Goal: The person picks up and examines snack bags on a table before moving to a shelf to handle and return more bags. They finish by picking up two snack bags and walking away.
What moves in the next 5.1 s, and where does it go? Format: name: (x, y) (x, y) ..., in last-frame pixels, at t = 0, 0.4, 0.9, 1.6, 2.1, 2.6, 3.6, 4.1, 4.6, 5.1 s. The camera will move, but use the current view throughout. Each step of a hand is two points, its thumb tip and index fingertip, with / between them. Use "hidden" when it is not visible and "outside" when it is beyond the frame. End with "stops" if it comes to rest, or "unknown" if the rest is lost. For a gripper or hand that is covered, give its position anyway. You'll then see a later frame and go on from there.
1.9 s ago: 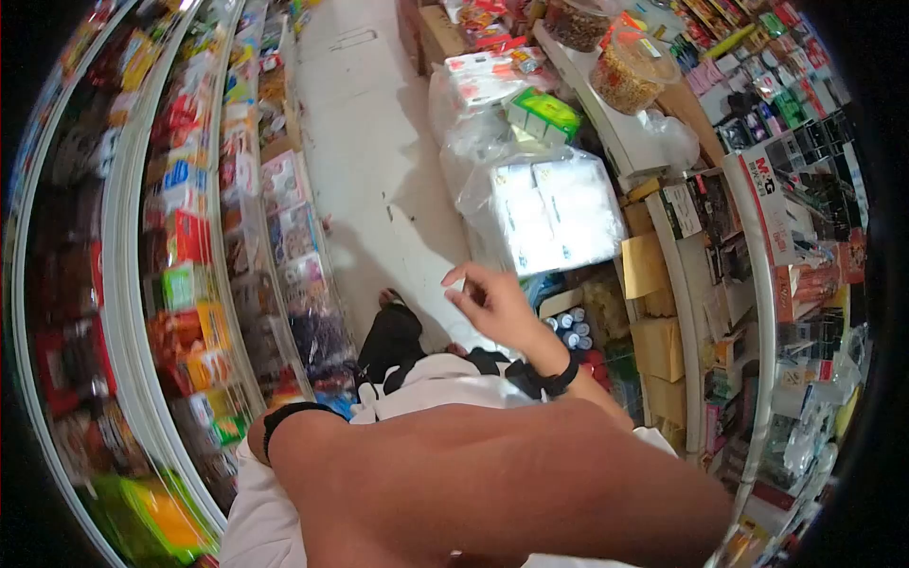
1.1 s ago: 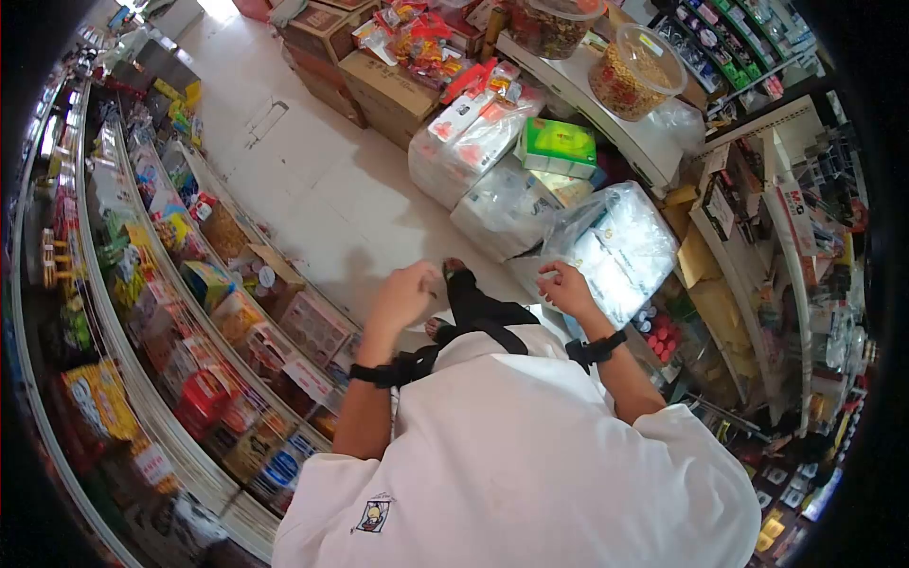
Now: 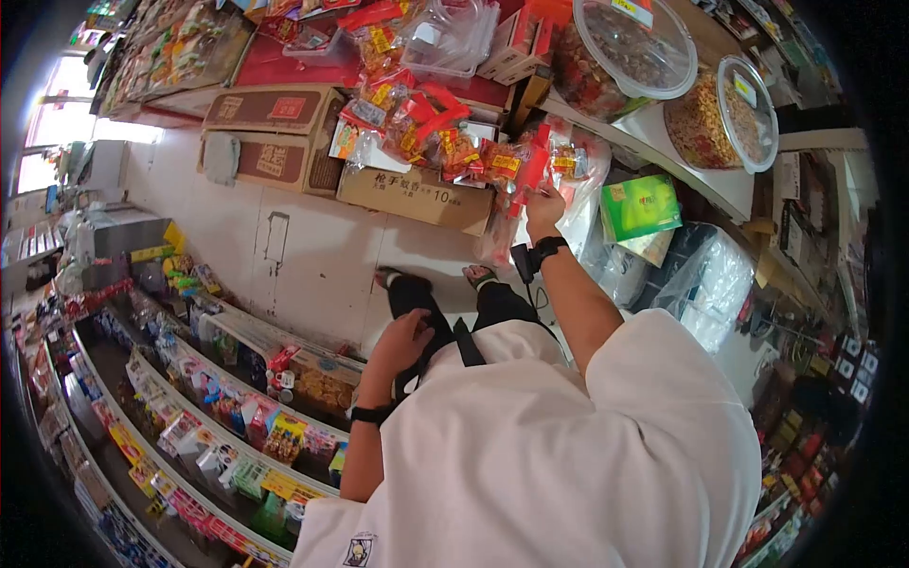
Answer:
red-topped clear snack bag: (504, 163) (500, 152) (431, 166) (401, 172) (402, 173) (410, 180) (361, 155) (428, 171) (383, 176) (432, 183)
red-topped clear snack bag: hidden hidden (467, 171) (478, 170) (519, 164) (461, 144) hidden hidden hidden hidden
red-topped clear snack bag: hidden hidden (527, 156) (527, 156) (527, 156) (527, 156) (525, 143) (440, 179) hidden hidden
red-topped clear snack bag: (565, 162) (565, 162) (565, 162) (565, 162) (565, 162) (565, 162) (565, 162) (565, 162) (571, 158) (439, 175)
left hand: (432, 331)/(428, 315) (388, 246)/(392, 229) (416, 175)/(421, 179) (380, 173)/(383, 170) (380, 171)/(368, 135) (396, 179)/(394, 179) (328, 155)/(334, 135) (389, 163)/(381, 168) (343, 156)/(340, 137) (405, 181)/(397, 189)
right hand: (522, 189)/(530, 191) (514, 168)/(524, 165) (402, 195)/(407, 186) (461, 191)/(468, 185) (505, 178)/(533, 174) (445, 175)/(451, 172) (513, 148)/(516, 146) (384, 186)/(388, 176) (552, 170)/(564, 174) (429, 217)/(427, 204)

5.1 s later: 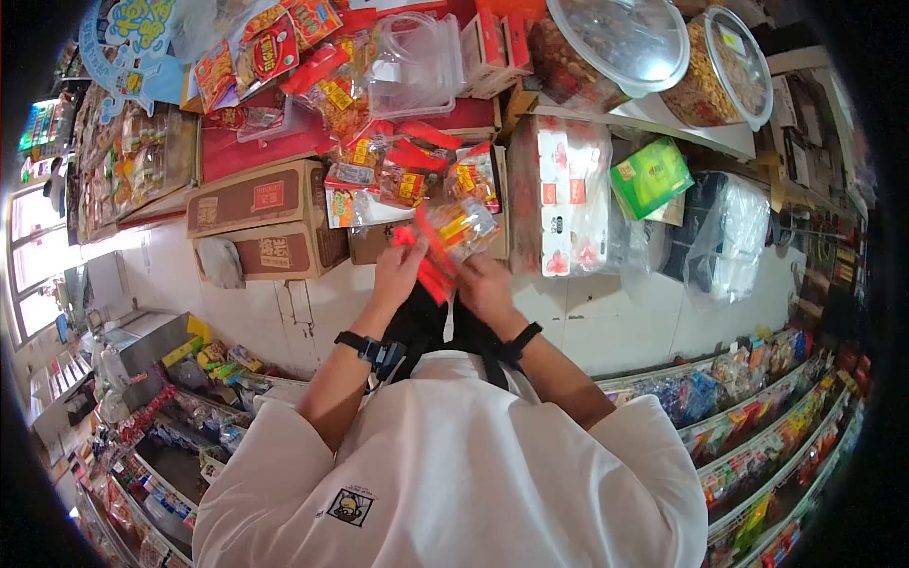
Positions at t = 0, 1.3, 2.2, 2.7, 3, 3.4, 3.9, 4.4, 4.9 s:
red-topped clear snack bag: (452, 239) (387, 270) (637, 435) (726, 451) (779, 465) (803, 480) (802, 481) (804, 478) (787, 486)
red-topped clear snack bag: (472, 177) (486, 241) (643, 453) hidden hidden hidden hidden hidden hidden
left hand: (426, 249)/(419, 256) (362, 284)/(365, 273) (643, 440)/(634, 431) (737, 443)/(733, 441) (785, 460)/(794, 457) (808, 479)/(812, 480) (811, 478)/(809, 482) (811, 480)/(805, 482) (792, 485)/(786, 489)
right hand: (462, 278)/(457, 266) (494, 258)/(504, 256) (632, 451)/(640, 446) (719, 460)/(733, 461) (768, 465)/(778, 467) (794, 484)/(799, 485) (794, 501)/(791, 502) (793, 503)/(792, 502) (783, 511)/(780, 513)

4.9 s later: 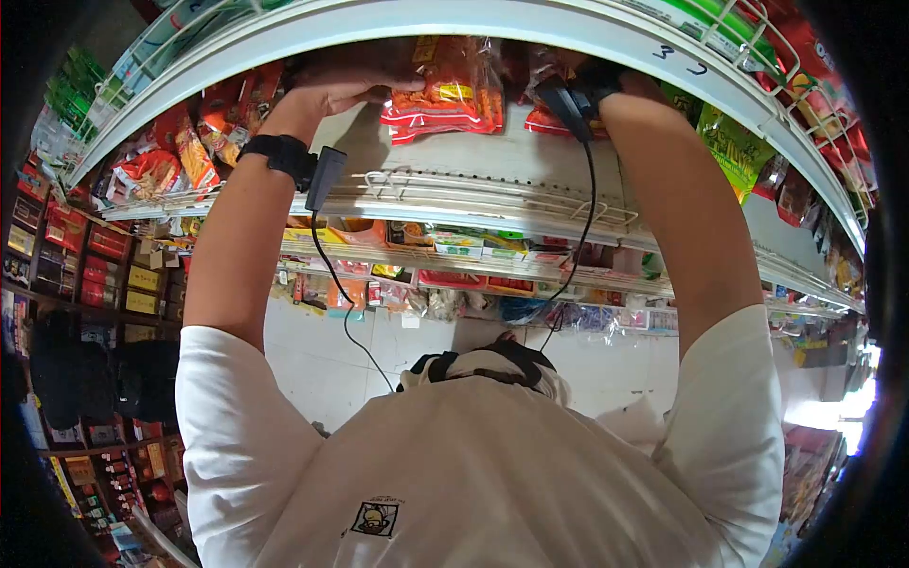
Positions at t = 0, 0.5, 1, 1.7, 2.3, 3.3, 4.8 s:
red-topped clear snack bag: (446, 94) (454, 79) (469, 62) (460, 76) (477, 78) hidden hidden
red-edged dark snack bag: (557, 111) (557, 111) (557, 111) (571, 100) (579, 104) hidden hidden
left hand: (421, 83)/(419, 65) (458, 70)/(440, 38) (461, 71)/(458, 63) (434, 46)/(427, 35) (408, 57)/(422, 48) (660, 350)/(652, 343) (799, 427)/(796, 427)
right hand: outside (509, 6)/outside (415, 140)/(426, 104) (585, 97)/(596, 57) (598, 338)/(597, 346) (696, 457)/(681, 470) (739, 509)/(733, 517)

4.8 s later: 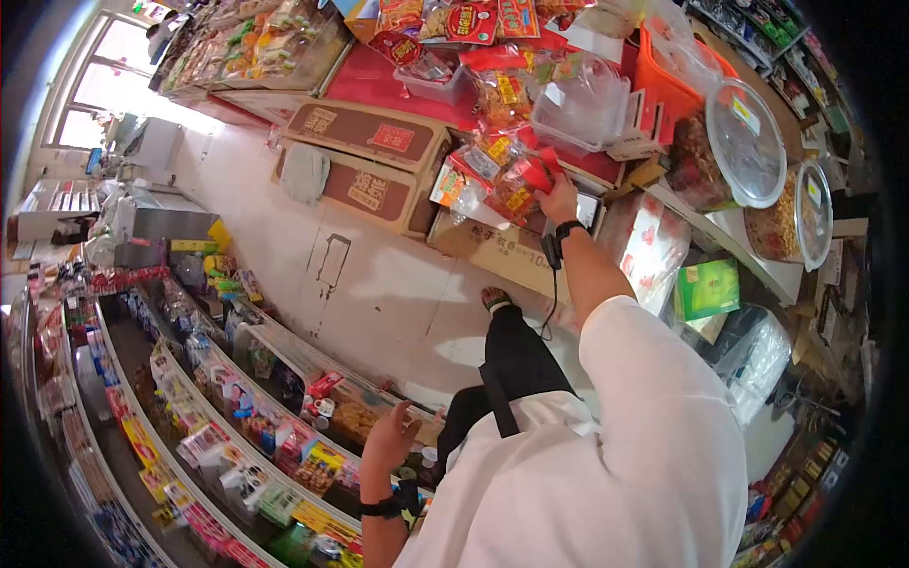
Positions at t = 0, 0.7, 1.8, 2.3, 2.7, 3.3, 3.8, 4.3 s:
red-topped clear snack bag: (520, 192) (436, 293) (465, 243) (433, 256) (457, 240) (419, 241) (426, 237) (406, 235)
red-topped clear snack bag: hidden (499, 168) (501, 197) (512, 193) (464, 194) (382, 188) (408, 181) hidden
red-topped clear snack bag: (486, 156) (486, 156) (486, 156) (486, 156) (486, 156) (487, 164) (464, 175) (424, 208)
left hand: (420, 427)/(412, 408) (425, 264)/(434, 255) (444, 258)/(452, 257) (409, 266)/(413, 270) (441, 244)/(447, 241) (394, 251)/(404, 235) (394, 239)/(408, 236) (387, 225)/(399, 223)
right hand: (536, 189)/(551, 176) (441, 278)/(448, 274) (493, 228)/(526, 199) (497, 234)/(502, 230) (472, 238)/(468, 233) (504, 173)/(505, 170) (487, 184)/(487, 182) (409, 203)/(410, 197)

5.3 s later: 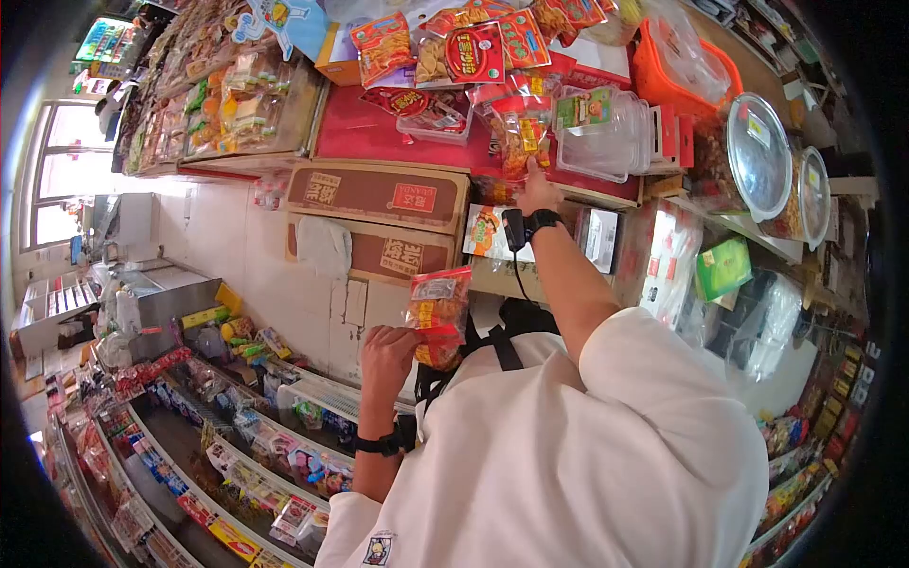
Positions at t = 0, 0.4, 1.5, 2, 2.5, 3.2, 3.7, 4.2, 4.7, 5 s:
red-topped clear snack bag: (438, 345) (398, 324) (309, 264) (365, 304) (390, 311) (381, 321) (372, 316) (385, 298) (371, 291) (364, 296)
red-topped clear snack bag: (439, 298) (401, 270) (327, 186) (382, 219) hidden hidden hidden hidden hidden hidden
red-topped clear snack bag: (524, 136) (503, 185) hidden hidden hidden hidden hidden hidden hidden hidden
red-topped clear snack bag: (497, 190) (496, 190) (493, 189) (444, 199) (421, 207) (394, 247) (384, 242) hidden hidden hidden
red-topped clear snack bag: hidden (501, 120) (501, 120) (501, 120) (501, 120) (509, 107) (466, 175) (415, 207) (390, 203) (387, 213)
left hand: (416, 344)/(420, 338) (380, 311)/(385, 306) (303, 228)/(307, 220) (367, 274)/(375, 263) (388, 295)/(399, 291) (366, 301)/(372, 292) (364, 292)/(373, 284) (386, 263)/(398, 258) (370, 261)/(378, 255) (356, 269)/(364, 262)
right hand: (527, 159)/(541, 175) (523, 219)/(521, 204) (509, 191)/(511, 182) (463, 185)/(477, 185) (432, 230)/(425, 221) (495, 119)/(528, 114) (478, 192)/(482, 179) (438, 237)/(428, 226) (425, 240)/(404, 227) (489, 129)/(511, 115)

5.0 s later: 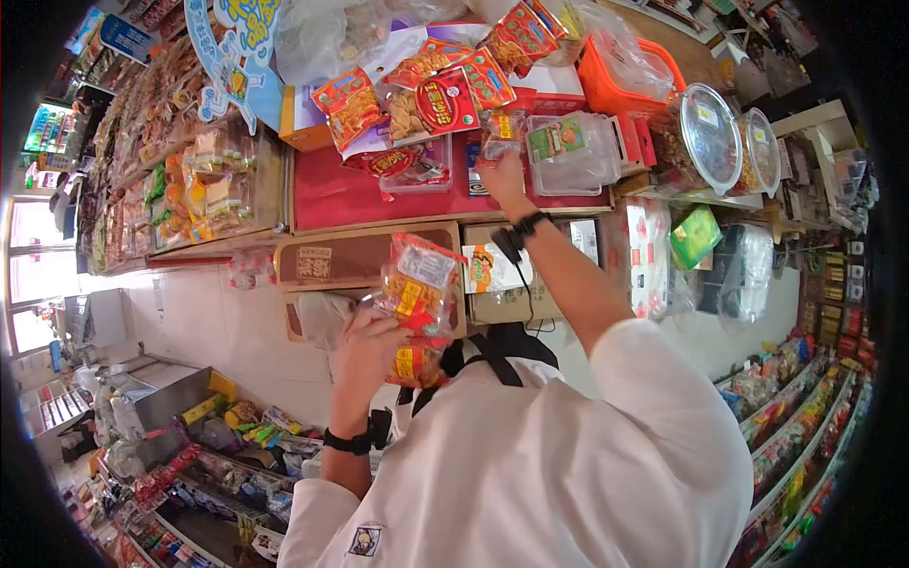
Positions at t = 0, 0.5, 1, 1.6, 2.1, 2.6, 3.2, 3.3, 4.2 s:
red-topped clear snack bag: (413, 364) (396, 388) (374, 374) (372, 378) (381, 372) (390, 389) (390, 391) (386, 390) (464, 406)
red-topped clear snack bag: (418, 281) (393, 319) (392, 293) hidden hidden hidden hidden hidden hidden
red-topped clear snack bag: (501, 133) (503, 129) (510, 248) (417, 279) (411, 289) (394, 306) (395, 310) (392, 311) (554, 366)
red-topped clear snack bag: hidden hidden hidden hidden hidden hidden (497, 122) (494, 129) (614, 358)
left hand: (397, 340)/(405, 332) (383, 376)/(390, 364) (371, 342)/(376, 335) (382, 352)/(385, 348) (377, 344)/(385, 336) (378, 368)/(380, 360) (382, 365)/(383, 359) (381, 363)/(381, 357) (478, 380)/(497, 376)
right hand: (474, 175)/(489, 157) (490, 165)/(515, 134) (505, 282)/(517, 250) (465, 282)/(433, 282) (485, 251)/(472, 203) (493, 110)/(507, 94) (505, 122)/(512, 121) (505, 131)/(510, 128) (639, 365)/(644, 365)

